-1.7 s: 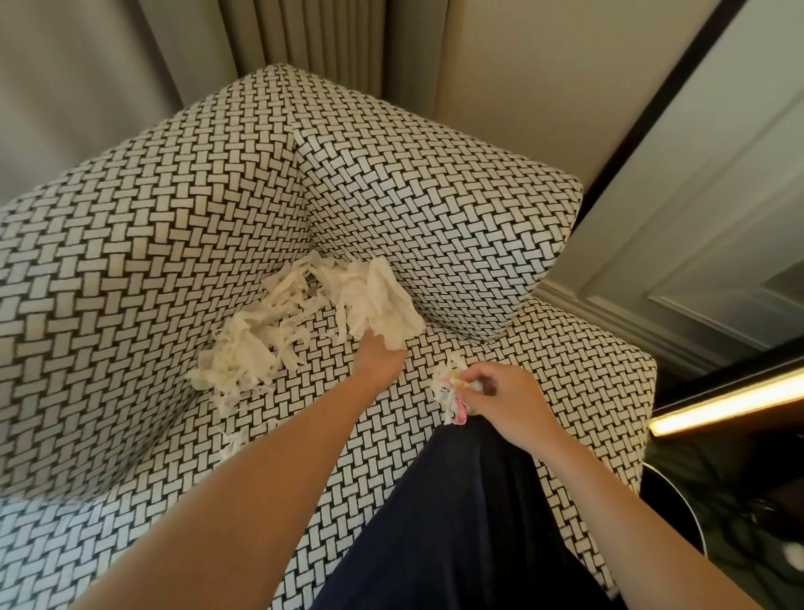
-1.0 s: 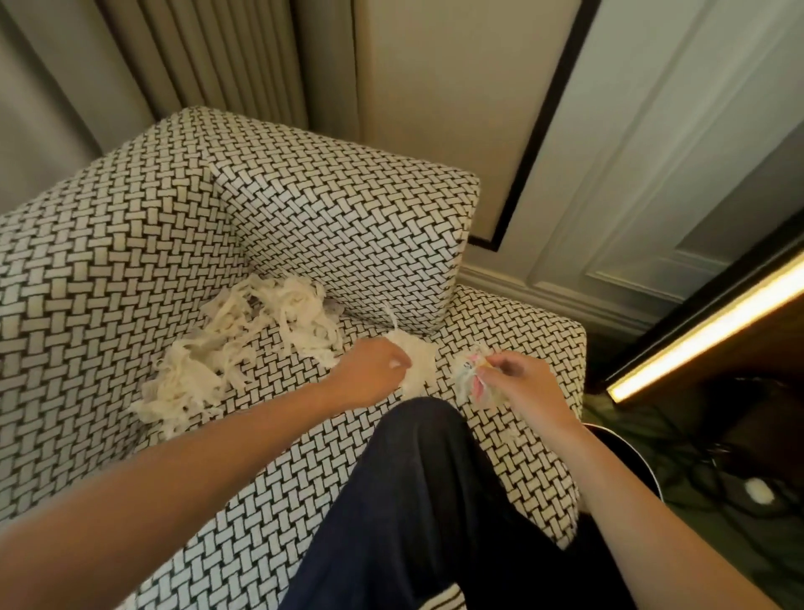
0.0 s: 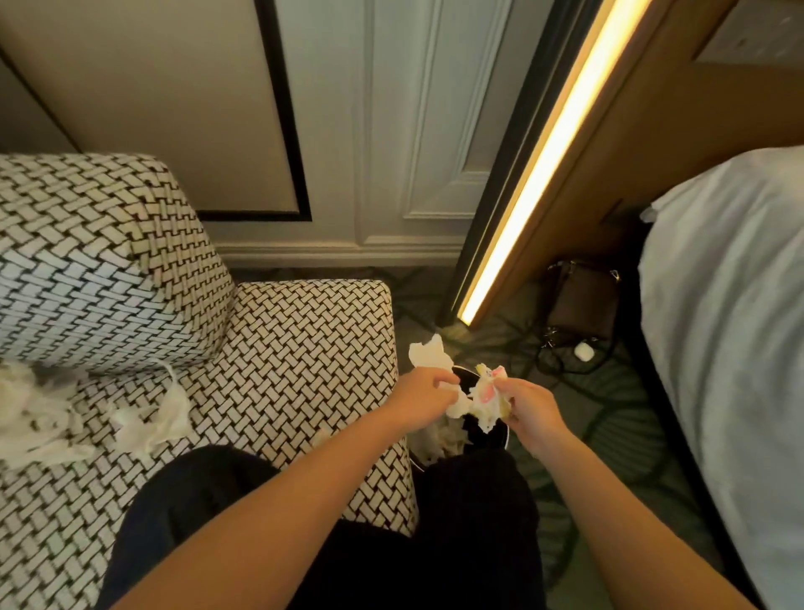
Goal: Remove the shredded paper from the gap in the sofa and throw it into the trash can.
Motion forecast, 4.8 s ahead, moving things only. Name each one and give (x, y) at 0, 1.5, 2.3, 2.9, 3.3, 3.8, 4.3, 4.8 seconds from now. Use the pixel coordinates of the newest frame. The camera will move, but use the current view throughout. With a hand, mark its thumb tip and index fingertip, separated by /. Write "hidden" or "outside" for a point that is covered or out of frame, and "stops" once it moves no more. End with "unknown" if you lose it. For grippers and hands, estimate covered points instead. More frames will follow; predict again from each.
small torn white tissue piece: (153, 421) (153, 421) (139, 416) (100, 431) (104, 426) (147, 381) (173, 378) (249, 380)
left hand: (456, 392)/(462, 376) (127, 432)/(148, 418) (49, 481)/(44, 438) (107, 465)/(129, 437) (45, 454)/(49, 434) (160, 429)/(142, 381) (167, 400)/(174, 377) (180, 386)/(184, 384)
right hand: (491, 387)/(486, 386) (186, 399)/(192, 395) (125, 432)/(138, 433) (105, 453)/(91, 414) (108, 421)/(96, 417) (166, 377)/(160, 378) (191, 372)/(185, 377) (258, 377)/(247, 375)

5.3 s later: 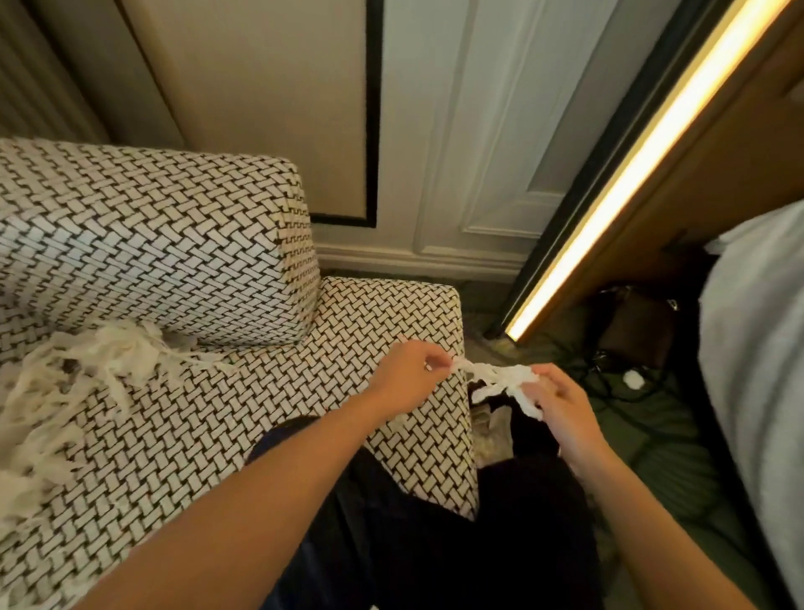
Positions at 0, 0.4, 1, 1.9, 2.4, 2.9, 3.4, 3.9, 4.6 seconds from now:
small torn white tissue piece: (502, 381) (535, 411) hidden hidden hidden hidden hidden hidden hidden
bunch of white paper shreds: hidden hidden hidden hidden hidden hidden (190, 359) (216, 355) (216, 359)
left hand: (452, 364)/(455, 358) (518, 382)/(518, 379) (464, 359)/(469, 350) (140, 407)/(148, 387) (157, 348)/(140, 318) (167, 378)/(170, 368) (146, 367)/(158, 354) (172, 360)/(141, 351) (143, 405)/(156, 408)
right hand: (520, 381)/(515, 371) (544, 414)/(539, 408) (532, 376)/(523, 376) (205, 386)/(200, 371) (185, 414)/(203, 357) (181, 398)/(208, 355) (185, 372)/(185, 363) (216, 363)/(216, 353) (221, 365)/(217, 364)

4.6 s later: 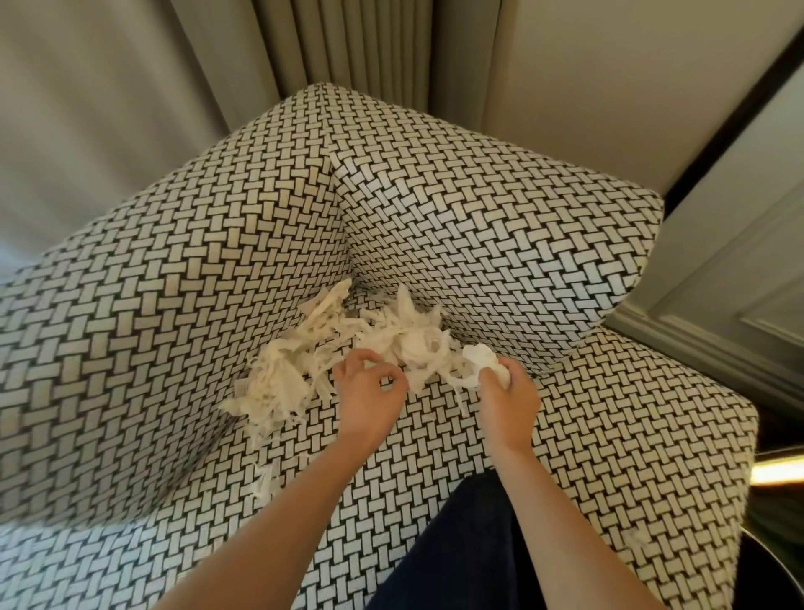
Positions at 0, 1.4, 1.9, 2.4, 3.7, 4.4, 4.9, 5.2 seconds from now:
bunch of white paper shreds: (479, 366) (717, 484) outside hidden hidden hidden hidden hidden
small white tissue wad: hidden hidden hidden hidden (449, 383) (459, 392) (466, 394) (478, 396)
clump of shredded white tissue: hidden (410, 339) (410, 339) (410, 339) (410, 339) (410, 339) (410, 346) (414, 382)
left hand: (401, 374)/(409, 381) (627, 426)/(641, 406) outside outside (436, 430)/(425, 386) (418, 396)/(437, 380) (393, 378)/(394, 367) (410, 404)/(418, 404)
right hand: (480, 374)/(478, 371) (728, 473)/(723, 459) outside outside (468, 368)/(463, 364) (469, 395)/(467, 372) (474, 396)/(474, 369) (485, 397)/(487, 367)

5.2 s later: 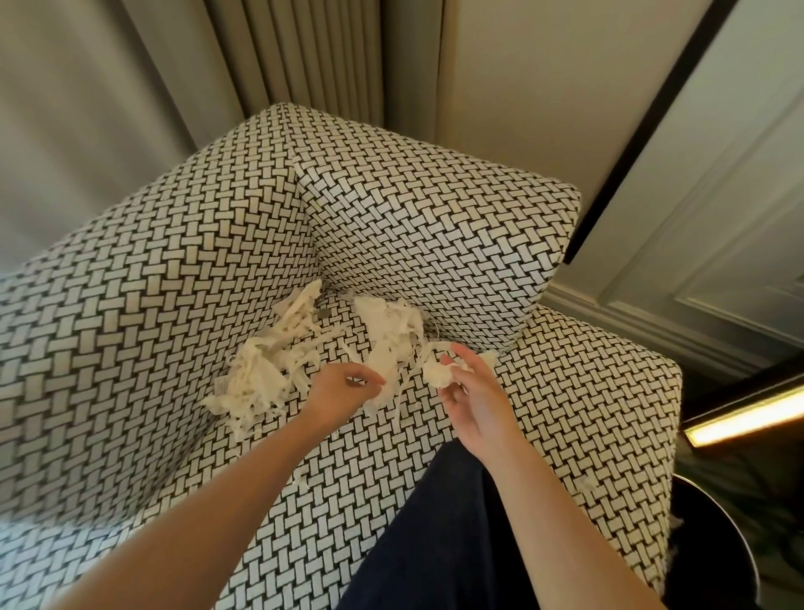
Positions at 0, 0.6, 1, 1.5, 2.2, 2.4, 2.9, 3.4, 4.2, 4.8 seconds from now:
small white tissue wad: (440, 369) (583, 418) (741, 536) (765, 547) hidden hidden hidden hidden hidden hidden
clump of shredded white tissue: (384, 365) (531, 357) (714, 470) hidden hidden hidden hidden hidden hidden hidden
thin white paper strips: hidden hidden (422, 363) (422, 363) (422, 363) (422, 363) (422, 363) (414, 361) (446, 345) (471, 355)
flat clump of torn white tissue: (387, 316) (387, 316) (387, 316) (387, 316) (387, 316) (387, 316) (387, 316) (387, 316) (388, 323) (417, 335)
left hand: (381, 384)/(388, 382) (523, 377)/(524, 352) (712, 486)/(707, 462) (750, 506)/(729, 479) (530, 361)/(536, 356) (446, 342)/(448, 336) (367, 362)/(370, 354) (364, 344)/(370, 331) (400, 346)/(397, 325) (422, 331)/(425, 325)
right hand: (446, 369)/(447, 344) (581, 407)/(598, 378) (734, 522)/(749, 493) (776, 540)/(789, 515) (644, 397)/(632, 391) (546, 362)/(534, 355) (408, 386)/(402, 356) (412, 368)/(415, 349) (446, 345)/(441, 339) (461, 358)/(471, 352)

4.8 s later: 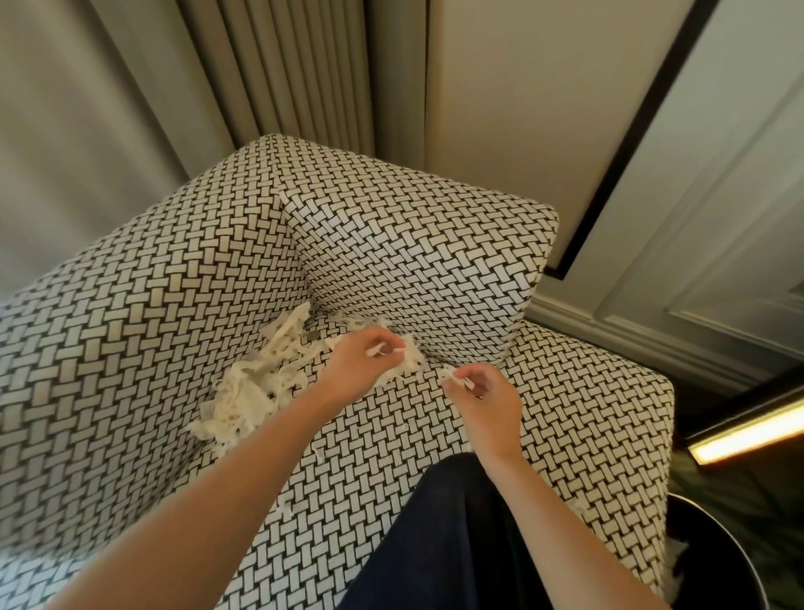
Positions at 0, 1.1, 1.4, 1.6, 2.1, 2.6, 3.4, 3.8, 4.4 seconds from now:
thin white paper strips: (452, 376) (462, 385) (463, 386) (465, 391) (568, 443) (780, 562) (771, 590) hidden hidden
flat clump of torn white tissue: (400, 356) (371, 343) (373, 354) (374, 362) (498, 404) (726, 504) hidden hidden hidden
left hand: (404, 352)/(407, 346) (393, 377)/(400, 364) (378, 379)/(381, 384) (367, 378)/(372, 384) (486, 393)/(493, 402) (705, 488)/(711, 500) (725, 526)/(737, 503) (661, 467)/(673, 457) (420, 380)/(430, 374)
right hand: (443, 378)/(453, 373) (458, 387)/(460, 376) (456, 385)/(461, 377) (458, 389)/(462, 381) (554, 434)/(563, 423) (775, 538)/(782, 529) outside (774, 480)/(763, 466) (492, 401)/(485, 380)

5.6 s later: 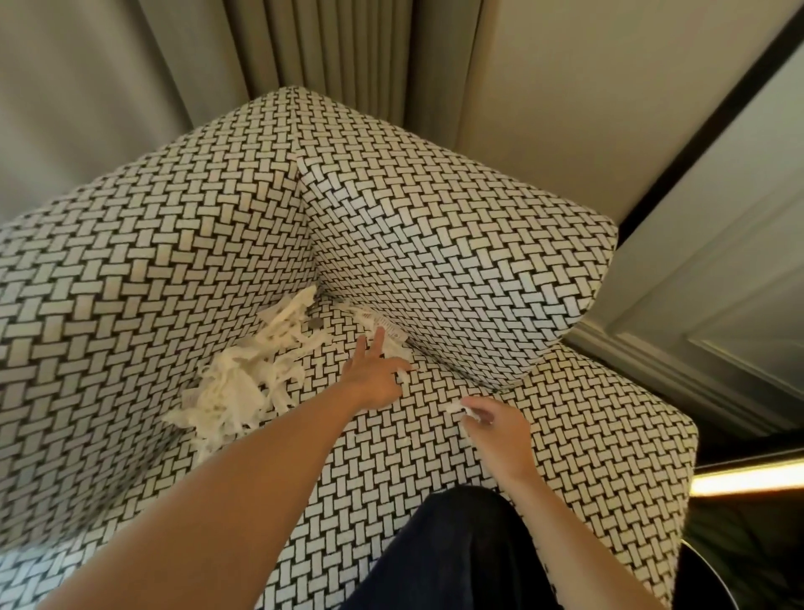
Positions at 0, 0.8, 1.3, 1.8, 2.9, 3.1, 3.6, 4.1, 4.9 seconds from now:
small bunch of thin paper scraps: (461, 409) (440, 381) (370, 358) hidden (362, 362) (367, 356) (352, 359) (319, 390) (323, 420)
printed white paper label: (386, 330) (386, 330) (386, 330) (333, 333) (321, 345) stops
left hand: (394, 387)/(413, 361) (357, 393)/(359, 359) (340, 404)/(359, 367) (342, 401)/(359, 368) (341, 402)/(359, 365) (339, 401)/(358, 365) (328, 374)/(342, 360) (282, 398)/(295, 384) (290, 415)/(293, 393)
right hand: (462, 415)/(458, 395) (435, 381)/(437, 369) (362, 352)/(380, 324) (329, 353)/(337, 328) (351, 319)/(338, 295) (367, 352)/(365, 322) (356, 356)/(355, 353) (316, 393)/(317, 366) (307, 420)/(310, 414)

